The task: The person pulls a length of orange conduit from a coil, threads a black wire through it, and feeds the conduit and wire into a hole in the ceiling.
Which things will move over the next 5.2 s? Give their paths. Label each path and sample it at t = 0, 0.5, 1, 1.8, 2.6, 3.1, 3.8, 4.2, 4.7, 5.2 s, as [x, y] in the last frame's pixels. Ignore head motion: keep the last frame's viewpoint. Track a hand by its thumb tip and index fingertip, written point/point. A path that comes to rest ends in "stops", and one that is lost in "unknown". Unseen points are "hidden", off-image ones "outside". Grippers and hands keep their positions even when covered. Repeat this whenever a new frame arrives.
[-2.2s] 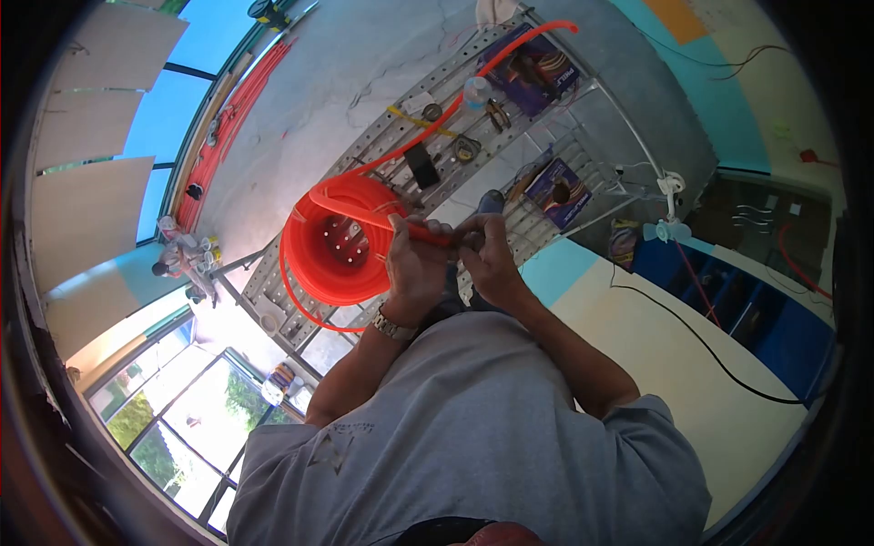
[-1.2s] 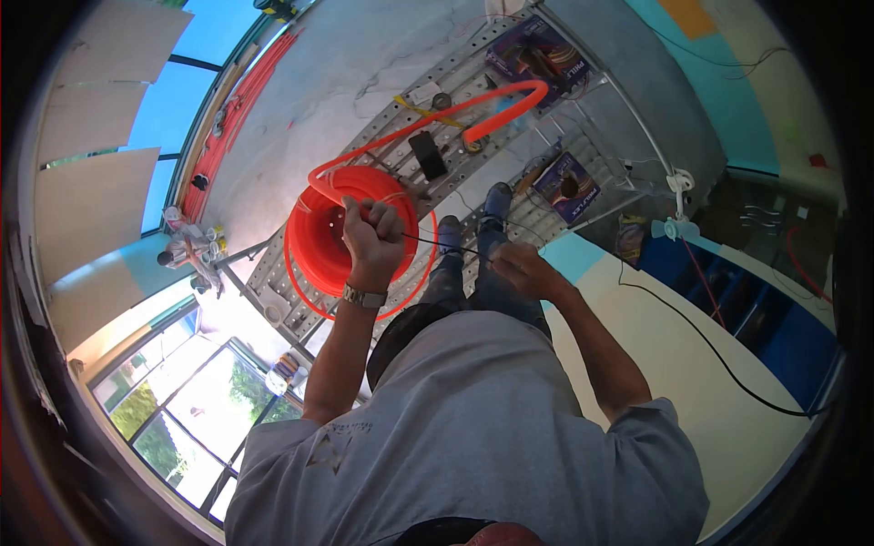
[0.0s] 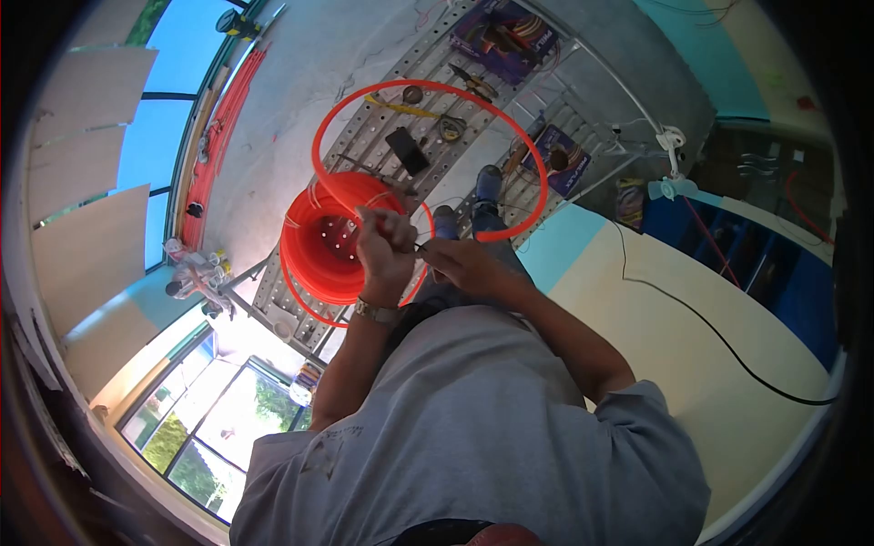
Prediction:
length of orange corrugated conduit: [410, 83] [422, 87] [425, 83] [441, 76] [469, 86] [465, 78] [502, 113] [512, 137] [517, 135] [517, 122]
black wire: [419, 248] [435, 247] [435, 240] [455, 239] [459, 230] [468, 233] [480, 243] [495, 254] [485, 254] hidden
left hand: [355, 205]/[378, 214] [359, 193]/[383, 204] [354, 188]/[377, 198] [390, 182]/[414, 198] [416, 187]/[437, 198] [426, 189]/[446, 203] [447, 178]/[465, 195] [452, 171]/[472, 187] [474, 179]/[488, 199] [437, 252]/[433, 275]
right hand: [437, 264]/[433, 261] [455, 257]/[457, 258] [464, 261]/[466, 254] [467, 261]/[467, 260] [466, 243]/[469, 243] [474, 251]/[472, 248] [491, 259]/[489, 258] [505, 274]/[502, 270] [494, 268]/[490, 267] [541, 178]/[499, 176]

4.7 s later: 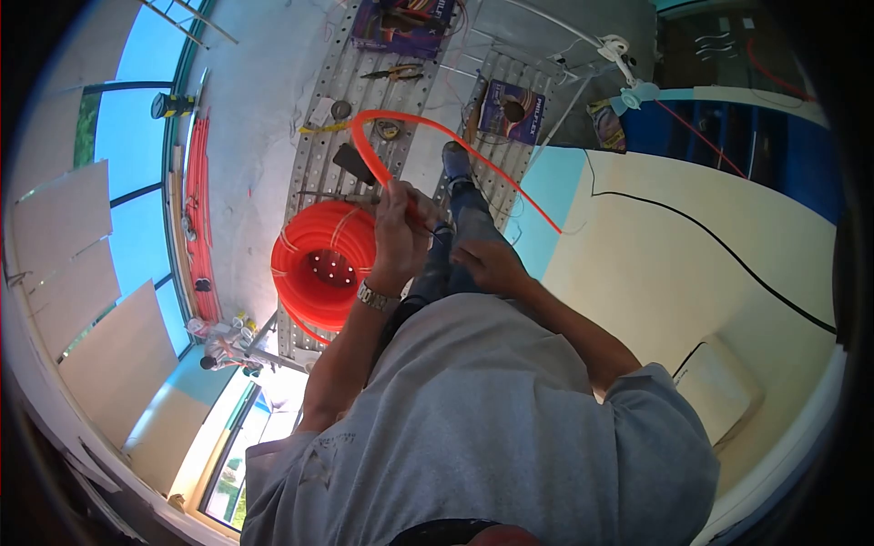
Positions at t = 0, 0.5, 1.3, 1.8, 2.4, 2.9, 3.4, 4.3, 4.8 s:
length of orange corrugated conduit: [417, 119] [423, 102] [285, 165] [289, 165] [338, 169] [409, 165] [383, 196] [408, 211] [429, 190]
black wire: [445, 243] hidden hidden hidden hidden hidden hidden [508, 13] [416, 152]
left hand: [391, 182]/[414, 195] [377, 270]/[386, 290] [292, 272]/[276, 225] [679, 370]/[706, 328] [302, 226]/[311, 224] [316, 363]/[323, 358] [358, 271]/[362, 252] [390, 259]/[393, 258] [412, 173]/[412, 174]
right hand: [458, 254]/[456, 253] [481, 143]/[440, 157] [331, 98]/[318, 110] [270, 189]/[267, 191] [365, 171]/[328, 189] [513, 50]/[489, 44] [411, 106]/[380, 108] outside [419, 109]/[402, 128]

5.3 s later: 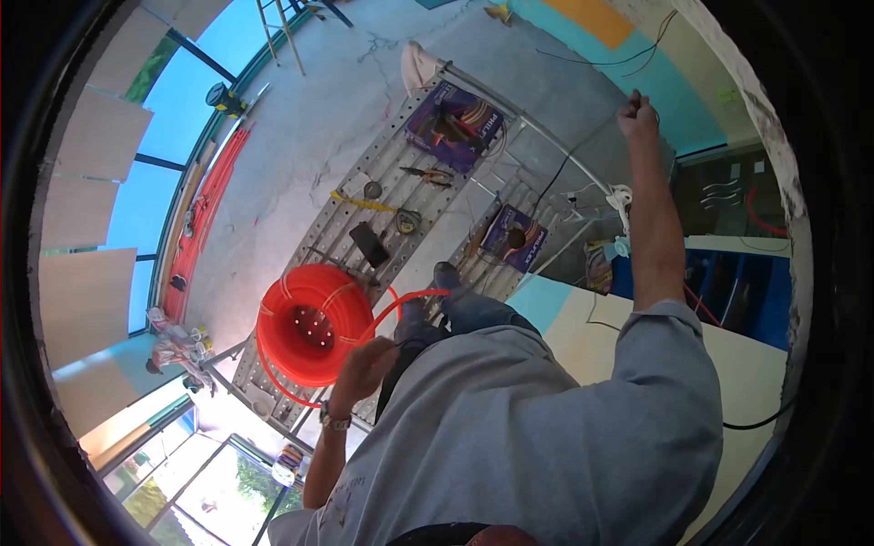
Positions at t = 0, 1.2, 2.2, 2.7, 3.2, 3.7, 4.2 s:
length of orange corrugated conduit: [417, 295] [432, 315] [420, 324] [437, 328] [431, 329] [453, 322] [440, 340]
black wire: [563, 167] [512, 201] [435, 235] [436, 243] [432, 238] [417, 260] [441, 263]
left hand: [395, 355]/[395, 353] [403, 339]/[404, 339] [410, 295]/[415, 296] [397, 302]/[401, 309] [378, 327]/[382, 339] [389, 310]/[393, 317] [385, 320]/[391, 330]
right hand: [643, 96]/[635, 90] [582, 108]/[569, 106] [409, 272]/[402, 271] [527, 156]/[497, 149] [605, 105]/[587, 104] [402, 275]/[382, 289] [529, 128]/[510, 130]

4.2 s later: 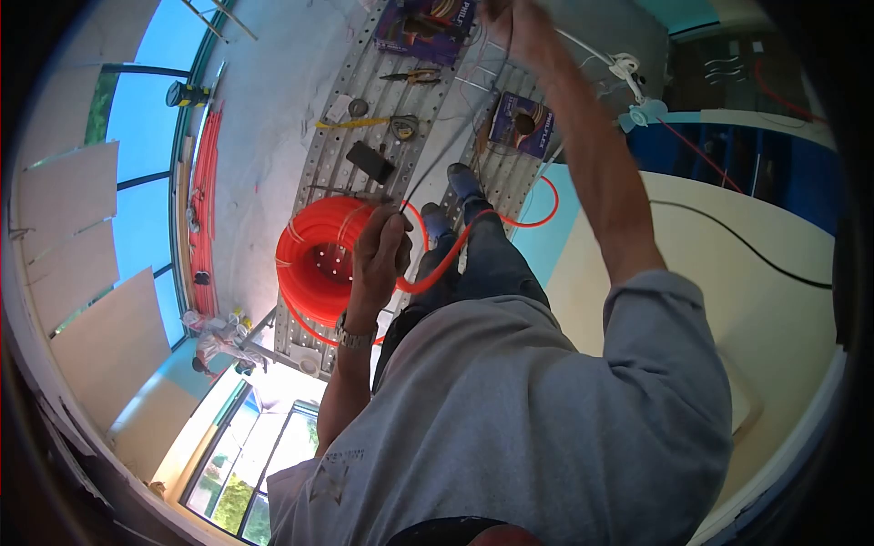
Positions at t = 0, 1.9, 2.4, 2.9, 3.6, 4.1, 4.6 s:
length of orange corrugated conduit: [468, 228] [481, 236] [470, 204] [479, 198] [505, 150] [421, 182] [470, 154]
black wire: [448, 147] [431, 133] [436, 158] [463, 113] [423, 134] [385, 160] [432, 122]
left hand: [397, 219]/[408, 231] [412, 173]/[429, 172] [389, 210]/[402, 204] [402, 257]/[414, 255] [396, 232]/[411, 227] [366, 230]/[382, 229] [402, 259]/[413, 254]
right hand: outside [436, 67]/[430, 61] [545, 13]/[467, 19] outside [404, 160]/[401, 194] [448, 26]/[392, 45] outside

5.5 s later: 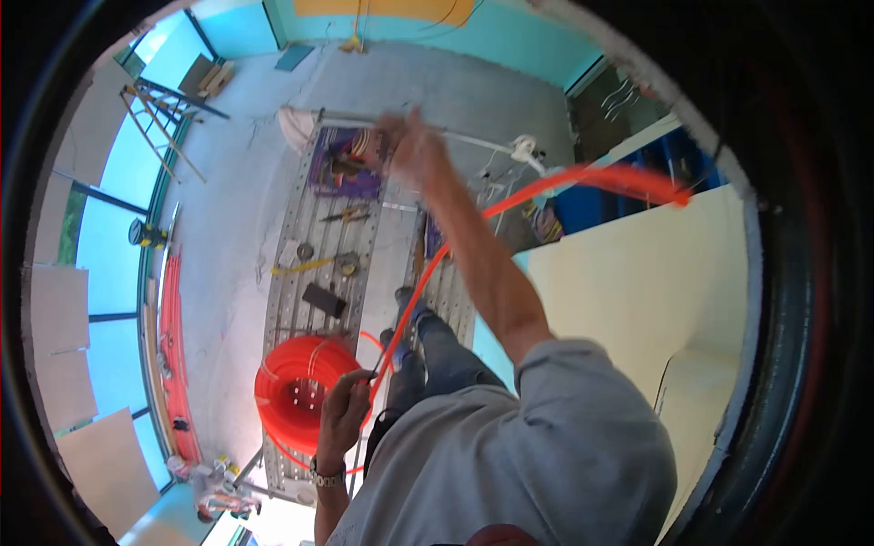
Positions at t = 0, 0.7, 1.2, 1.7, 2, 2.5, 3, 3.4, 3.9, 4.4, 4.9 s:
length of orange corrugated conduit: [489, 213] [535, 284] [511, 269] [504, 268] [520, 294] [497, 319] [444, 338] [486, 249] [484, 208] [463, 256] [468, 247]
black wire: [378, 362] [332, 245] [324, 271] [313, 256] [271, 300] [234, 282] [251, 273] [314, 209] [180, 250] [231, 313] [235, 331]
left hand: [360, 385]/[371, 377] [332, 388]/[344, 368] [330, 399]/[343, 391] [299, 359]/[312, 369] [267, 358]/[281, 365] [240, 364]/[250, 367] [261, 331]/[273, 336] [323, 309]/[341, 308] [273, 375]/[296, 371] [259, 393]/[285, 406] [253, 400]/[277, 415]
right hand: [416, 114]/[383, 124] [339, 116]/[317, 139] [308, 132]/[285, 160] [564, 378]/[545, 372] [651, 270]/[661, 237] [567, 298]/[559, 262] [485, 286]/[507, 247] [303, 274]/[293, 288] [186, 355]/[200, 367] [593, 415]/[679, 403] [579, 230]/[649, 208]

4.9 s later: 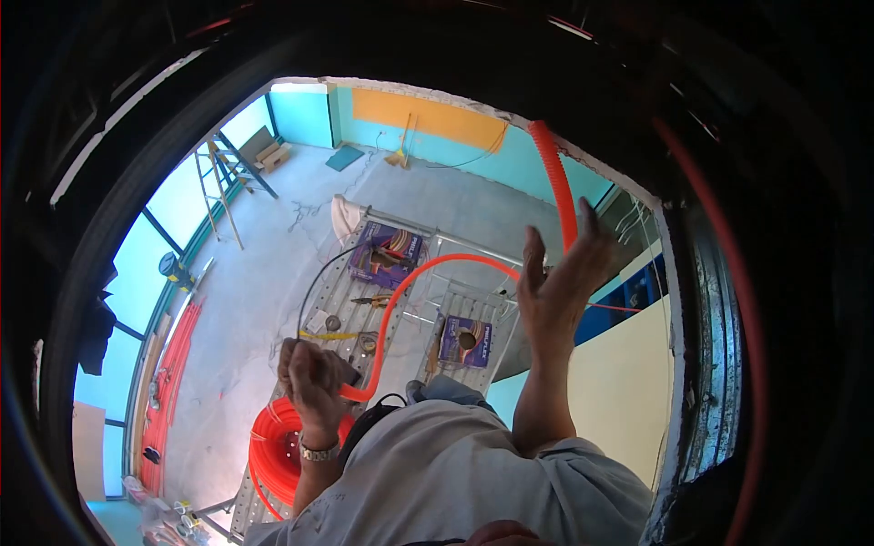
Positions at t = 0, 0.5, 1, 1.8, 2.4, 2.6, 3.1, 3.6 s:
length of orange corrugated conduit: [478, 258] [532, 291] [516, 272] [582, 367] [556, 318] [538, 343] [546, 344] [522, 361]
black wire: [311, 284] [350, 292] [366, 342] [389, 197] [301, 266] [294, 294] [313, 297] [301, 323]
left hand: [299, 343]/[312, 365] [332, 339]/[350, 348] [355, 346]/[365, 339] [358, 381]/[362, 395] [288, 315]/[296, 320] [278, 313]/[280, 321] [276, 322]/[274, 327] [282, 345]/[281, 348]
right hand: [536, 229]/[569, 208] [430, 245]/[438, 233] [352, 256]/[334, 256] [430, 94]/[422, 98] [431, 380]/[409, 360] [528, 375]/[514, 369] [572, 319]/[572, 308] [548, 320]/[548, 290]

